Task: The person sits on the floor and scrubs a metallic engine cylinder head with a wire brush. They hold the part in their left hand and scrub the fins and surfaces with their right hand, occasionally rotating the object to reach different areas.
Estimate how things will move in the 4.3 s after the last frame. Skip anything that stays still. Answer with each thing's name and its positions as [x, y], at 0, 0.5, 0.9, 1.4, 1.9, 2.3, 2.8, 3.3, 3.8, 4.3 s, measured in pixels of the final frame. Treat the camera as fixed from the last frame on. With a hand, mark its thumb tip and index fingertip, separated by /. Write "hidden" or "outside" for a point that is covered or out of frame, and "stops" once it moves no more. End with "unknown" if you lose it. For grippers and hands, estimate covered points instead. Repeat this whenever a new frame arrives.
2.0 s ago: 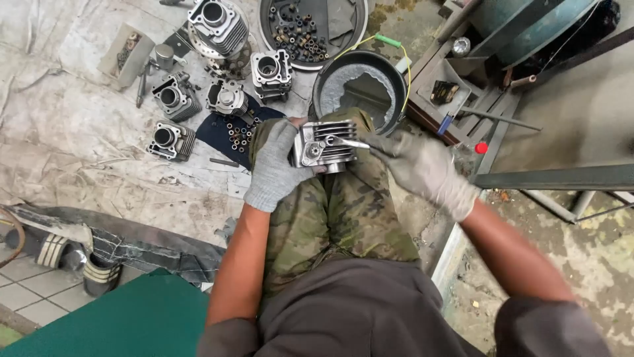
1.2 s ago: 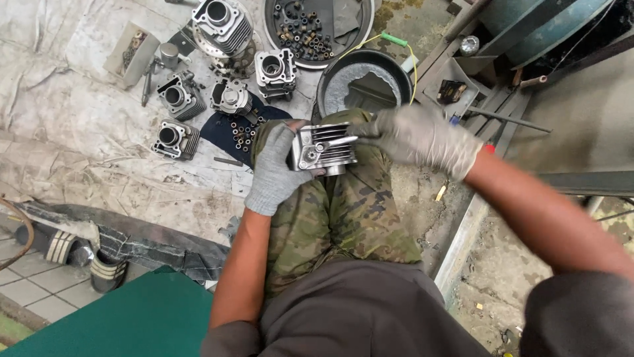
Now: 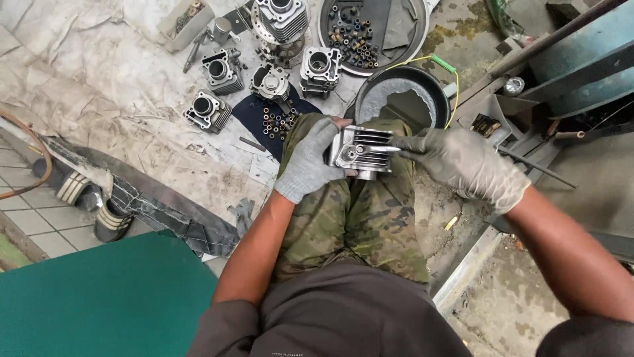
metal ring wrench: [392, 150] [397, 178] [391, 152] [391, 145] [390, 144] [374, 189] [396, 152] [393, 149] [386, 159] [397, 157]
right hand: [422, 162]/[424, 150] [398, 190]/[398, 184] [409, 164]/[398, 151] [427, 153]/[402, 145] [417, 153]/[408, 147] [350, 209]/[344, 199] [405, 163]/[402, 153] [421, 136]/[409, 131] [413, 165]/[402, 162] [403, 168]/[400, 154]

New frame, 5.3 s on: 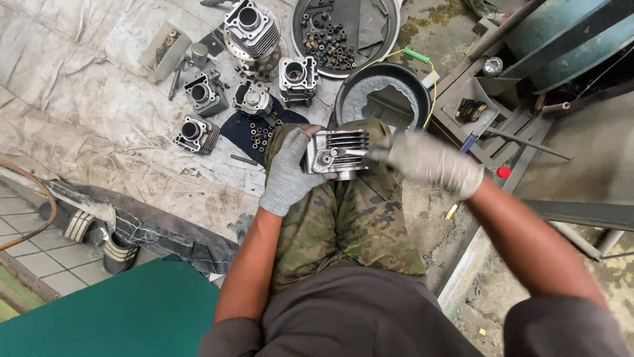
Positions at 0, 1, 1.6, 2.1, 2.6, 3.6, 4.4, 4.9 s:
metal ring wrench: [365, 153] [369, 158] [361, 161] [380, 158] [366, 152] [338, 184] [367, 156] [363, 153]
right hand: [375, 157]/[374, 155] [391, 162]/[378, 160] [368, 163]/[367, 179] [379, 171]/[369, 179] [389, 158]/[378, 156] [339, 190]/[323, 207] [371, 157]/[375, 156] [384, 153]/[382, 146]

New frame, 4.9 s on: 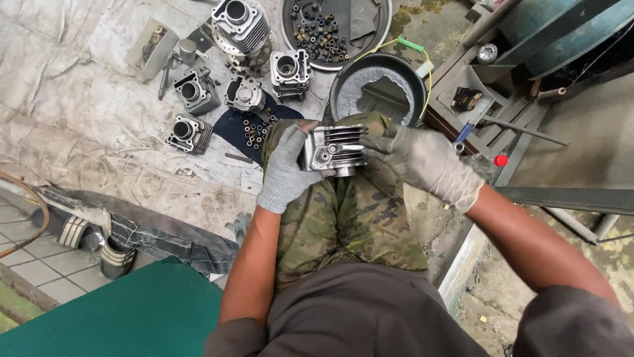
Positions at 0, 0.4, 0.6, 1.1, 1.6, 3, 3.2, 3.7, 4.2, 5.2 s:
metal ring wrench: [361, 147] [351, 176] [320, 203] [367, 145] [366, 145] [349, 170] [357, 158] [353, 141] [353, 139] [354, 156]
right hand: [381, 147]/[379, 139] [336, 194]/[339, 193] [314, 212]/[313, 220] [377, 156]/[377, 153] [377, 149]/[379, 146] [348, 183]/[347, 180] [365, 166]/[354, 159] [380, 126]/[375, 131] [361, 132]/[373, 135] [353, 138]/[354, 146]

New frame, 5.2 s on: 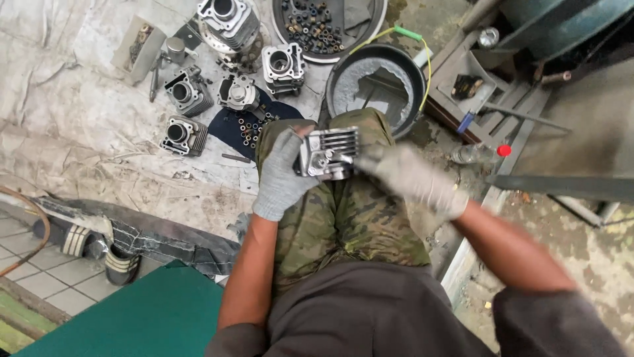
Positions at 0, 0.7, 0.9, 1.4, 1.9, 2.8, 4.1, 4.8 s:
metal ring wrench: [354, 161] [360, 152] [351, 144] [345, 173] [361, 158] [349, 145] [348, 146] [367, 164]
right hand: [351, 142]/[354, 150] [360, 155]/[357, 159] [369, 132]/[364, 140] [337, 179]/[335, 192] [366, 158]/[372, 155] [354, 148]/[362, 136] [355, 145]/[363, 140] [378, 177]/[375, 177]

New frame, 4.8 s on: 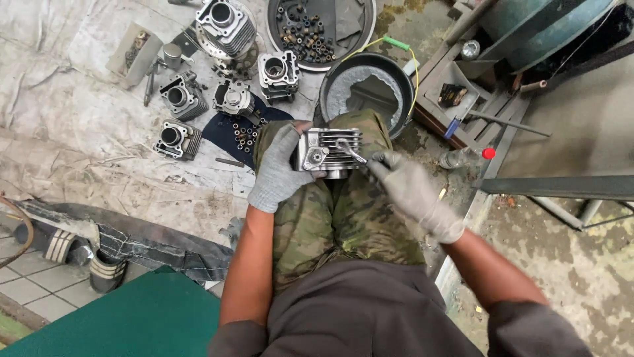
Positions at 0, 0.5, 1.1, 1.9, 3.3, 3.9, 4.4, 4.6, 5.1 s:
finned metal engine cylinder: [329, 152] [328, 152] [326, 149] [327, 152] [330, 148] [330, 149] [327, 149] [329, 150] [315, 147]
metal ring wrench: [362, 160] [353, 146] [343, 179] [350, 146] [373, 172] [345, 173] [376, 174] [371, 154] [334, 119]
left hand: [327, 177]/[312, 126] [327, 179]/[313, 128] [324, 176]/[310, 124] [327, 178]/[312, 127] [334, 175]/[312, 127] [321, 174]/[308, 129] [328, 173]/[300, 132] [330, 177]/[303, 136] [324, 202]/[302, 167]
right hand: [372, 172]/[369, 172] [353, 145]/[364, 141] [346, 197]/[344, 194] [355, 150]/[356, 149] [385, 179]/[383, 176] [346, 180]/[354, 177] [373, 183]/[367, 199] [365, 156]/[359, 168] [317, 133]/[321, 132]

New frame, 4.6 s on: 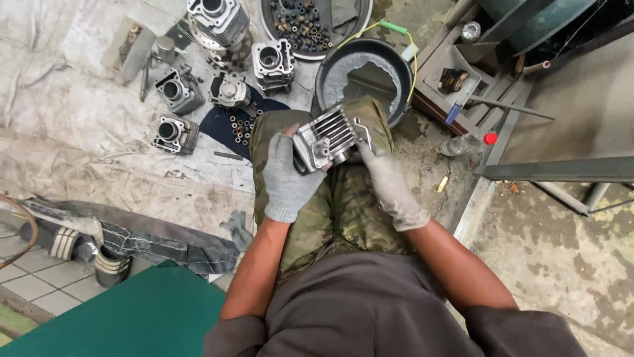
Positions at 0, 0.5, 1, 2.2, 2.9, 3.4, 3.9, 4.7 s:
finned metal engine cylinder: [325, 139] [311, 136] [283, 141] [246, 164] [250, 161] [243, 151] [255, 156] [258, 157]
metal ring wrench: [369, 142] [329, 107] [289, 106] [288, 129] [296, 140] [283, 163] [301, 136] [303, 135]
left hand: [328, 166]/[299, 125] [322, 191]/[298, 156] [312, 165]/[263, 121] [251, 198]/[229, 130] [256, 195]/[238, 127] [260, 184]/[225, 122] [261, 191]/[240, 124] [260, 192]/[245, 125]
right hand: [362, 144]/[357, 157] [312, 121]/[317, 120] [278, 118]/[281, 112] [295, 130]/[289, 120] [311, 139]/[302, 136] [304, 131]/[306, 126] [305, 131]/[311, 130] [300, 134]/[309, 135]

